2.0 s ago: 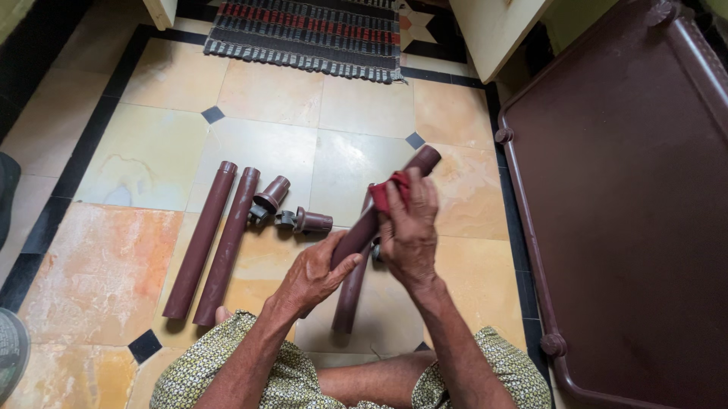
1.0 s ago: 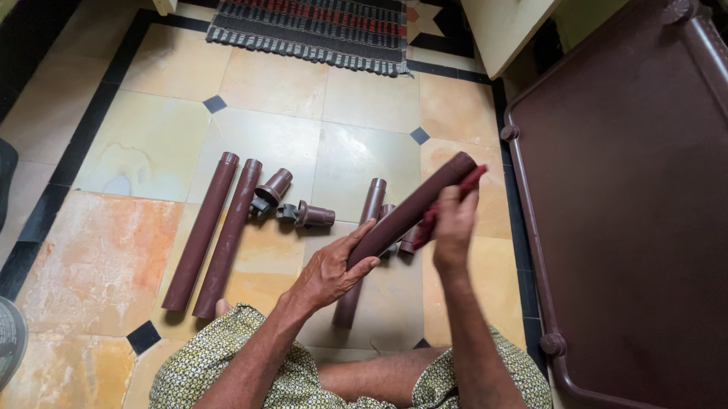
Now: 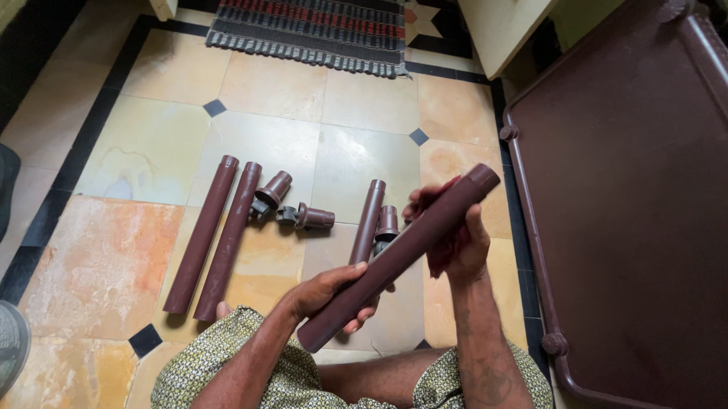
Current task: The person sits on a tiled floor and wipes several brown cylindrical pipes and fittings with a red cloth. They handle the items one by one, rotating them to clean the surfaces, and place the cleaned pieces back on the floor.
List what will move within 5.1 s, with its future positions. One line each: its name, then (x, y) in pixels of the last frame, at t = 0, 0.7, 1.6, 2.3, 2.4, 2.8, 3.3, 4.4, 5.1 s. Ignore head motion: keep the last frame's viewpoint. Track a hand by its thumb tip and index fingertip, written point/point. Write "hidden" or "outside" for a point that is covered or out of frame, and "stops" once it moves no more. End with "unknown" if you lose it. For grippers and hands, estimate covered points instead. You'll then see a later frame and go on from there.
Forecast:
brown cylindrical pipe: (398, 257) (384, 224) (348, 204) (308, 188) (312, 190) (328, 190) (340, 192) (313, 194) (366, 212)
red cloth: (446, 233) (421, 196) (389, 220) (353, 225) (357, 228) (373, 225) (393, 226) (386, 221) (392, 264)
left hand: (364, 264)/(389, 287) (372, 259)/(359, 227) (363, 245)/(357, 229) (338, 225)/(325, 217) (340, 227)/(329, 217) (355, 237)/(321, 204) (361, 248)/(340, 215) (334, 222)/(332, 222) (370, 274)/(351, 228)
right hand: (480, 207)/(428, 188) (391, 205)/(423, 170) (407, 205)/(386, 188) (351, 252)/(362, 205) (362, 240)/(363, 211) (388, 223)/(380, 208) (408, 200)/(396, 203) (406, 206)/(407, 190) (398, 231)/(389, 222)

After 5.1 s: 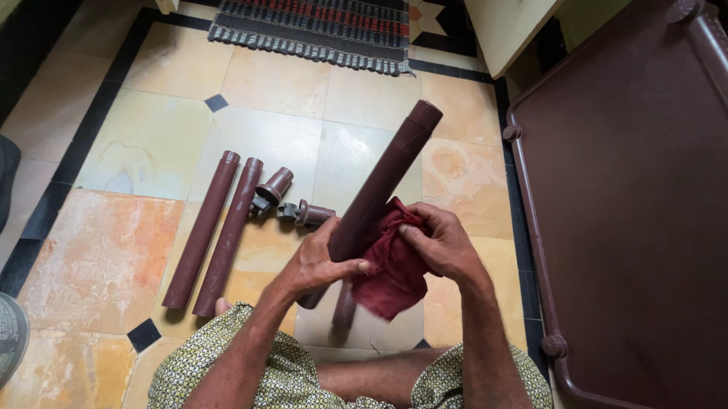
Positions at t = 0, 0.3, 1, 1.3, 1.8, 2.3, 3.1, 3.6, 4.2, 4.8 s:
brown cylindrical pipe: (366, 209) (366, 201) (302, 198) (296, 197) (273, 167) (288, 164) (332, 194) (347, 202) (383, 225) (334, 189)
red cloth: (392, 261) (385, 248) (366, 235) (356, 236) (368, 246) (388, 226) (368, 223) (340, 225) (430, 184) (325, 261)
left hand: (370, 271)/(351, 225) (363, 259)/(348, 221) (324, 221)/(322, 210) (321, 220)/(318, 213) (321, 224)/(300, 188) (318, 225)/(319, 194) (350, 230)/(329, 206) (303, 218)/(351, 213) (364, 253)/(372, 237) (313, 209)/(337, 195)
right hand: (399, 229)/(390, 220) (379, 241)/(375, 227) (426, 194)/(387, 201) (375, 234)/(377, 202) (397, 244)/(395, 229) (422, 240)/(399, 241) (366, 220)/(370, 199) (359, 247)/(342, 221) (426, 201)/(427, 173) (344, 277)/(323, 260)

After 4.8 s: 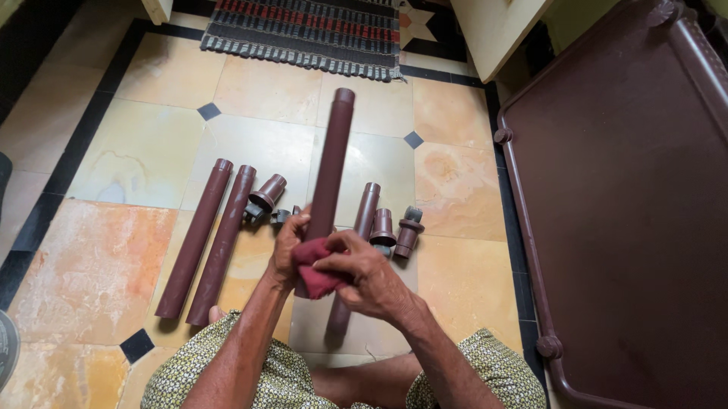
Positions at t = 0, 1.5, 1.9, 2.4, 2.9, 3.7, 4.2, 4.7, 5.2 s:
brown cylindrical pipe: (326, 195) (326, 193) (368, 229) (318, 201) (344, 201) (347, 210) (313, 195) (339, 203) (391, 245)
red cloth: (318, 267) (328, 255) (394, 204) (319, 279) (349, 234) (332, 246) (331, 270) (340, 241) (459, 189)
left hand: (306, 216)/(330, 201) (301, 205)/(323, 197) (358, 257)/(357, 216) (308, 212)/(315, 194) (313, 213)/(331, 194) (306, 210)/(337, 197) (312, 210)/(321, 206) (315, 218)/(331, 201) (369, 277)/(377, 233)
right hand: (338, 283)/(317, 266) (347, 272)/(328, 247) (403, 222)/(395, 189) (332, 294)/(315, 282) (359, 257)/(348, 223) (352, 259)/(333, 241) (352, 278)/(326, 262) (347, 261)/(336, 234) (472, 203)/(464, 171)

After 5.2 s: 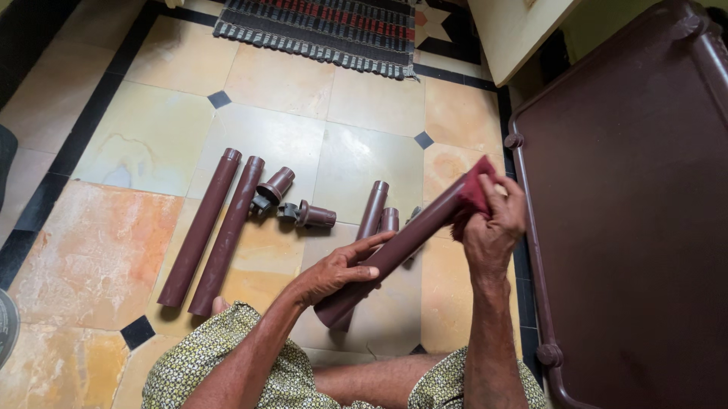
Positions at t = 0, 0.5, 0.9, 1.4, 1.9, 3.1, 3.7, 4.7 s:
brown cylindrical pipe: (403, 245) (366, 208) (326, 191) (338, 195) (408, 248) (342, 190) (339, 190) (405, 238)
red cloth: (474, 193) (347, 245) (345, 281) (345, 256) (482, 191) (341, 284) (357, 257) (473, 195)
left hand: (379, 276)/(388, 232) (326, 215)/(353, 205) (325, 208)/(334, 200) (303, 207)/(341, 200) (383, 286)/(390, 237) (334, 217)/(344, 200) (319, 215)/(344, 204) (377, 277)/(379, 232)
right hand: (486, 208)/(481, 174) (367, 255)/(348, 241) (366, 284)/(339, 277) (362, 265)/(341, 250) (486, 204)/(483, 174) (356, 295)/(336, 286) (368, 269)/(345, 251) (484, 205)/(479, 175)

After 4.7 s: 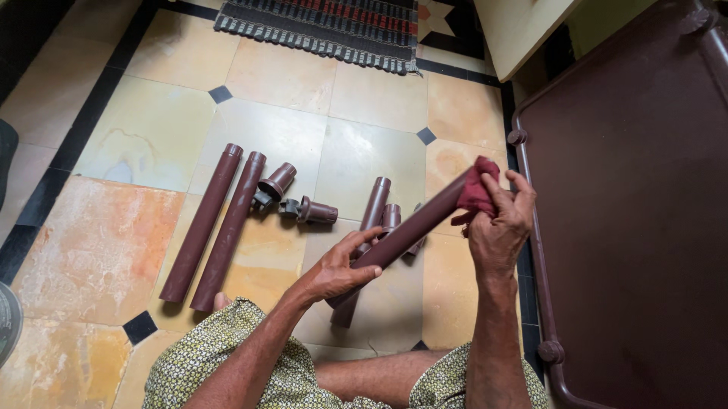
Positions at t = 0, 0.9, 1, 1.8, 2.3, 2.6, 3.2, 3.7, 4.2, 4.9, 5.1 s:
brown cylindrical pipe: (407, 234) (376, 207) (390, 217) (356, 222) (338, 205) (323, 197) (323, 181) (301, 165) (290, 175) (293, 152) (290, 162)
red cloth: (477, 191) (387, 209) (419, 197) (387, 236) (347, 267) (340, 275) (342, 272) (348, 272) (321, 255) (335, 281) (356, 239)
left hand: (379, 273)/(382, 227) (368, 245)/(364, 221) (374, 256)/(372, 228) (345, 223)/(364, 236) (318, 212)/(324, 192) (324, 202)/(321, 193) (318, 190)/(331, 190) (283, 183)/(315, 183) (276, 177)/(317, 190) (304, 181)/(320, 168) (308, 189)/(317, 188)
right hand: (488, 201)/(483, 170) (402, 226)/(387, 197) (431, 208)/(421, 183) (397, 229)/(379, 217) (370, 270)/(341, 257) (367, 279)/(331, 265) (374, 277)/(337, 267) (362, 265)/(344, 251) (342, 275)/(333, 246) (344, 268)/(333, 248) (368, 254)/(358, 225)

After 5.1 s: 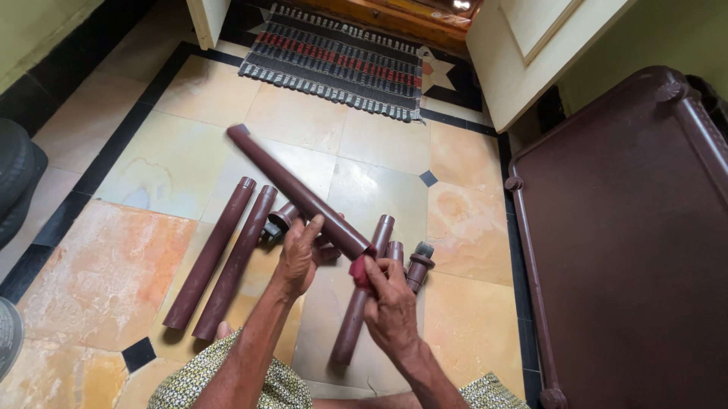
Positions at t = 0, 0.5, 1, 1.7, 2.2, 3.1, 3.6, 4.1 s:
brown cylindrical pipe: (303, 195) (299, 188) (302, 182) (327, 179) (319, 184) (322, 190) (330, 173) (319, 173)
red cloth: (361, 270) (345, 324) (356, 317) (348, 314) (359, 311) (341, 320) (336, 319) (349, 314)
left hand: (317, 221)/(325, 220) (327, 225)/(326, 210) (320, 229)/(329, 203) (327, 221)/(337, 211) (328, 229)/(335, 211) (324, 222)/(313, 194) (322, 224)/(326, 202) (317, 219)/(325, 198)
right hand: (372, 286)/(363, 257) (354, 295)/(344, 286) (362, 286)/(354, 278) (346, 304)/(339, 277) (360, 304)/(349, 279) (342, 316)/(331, 285) (335, 314)/(327, 284) (348, 305)/(340, 276)

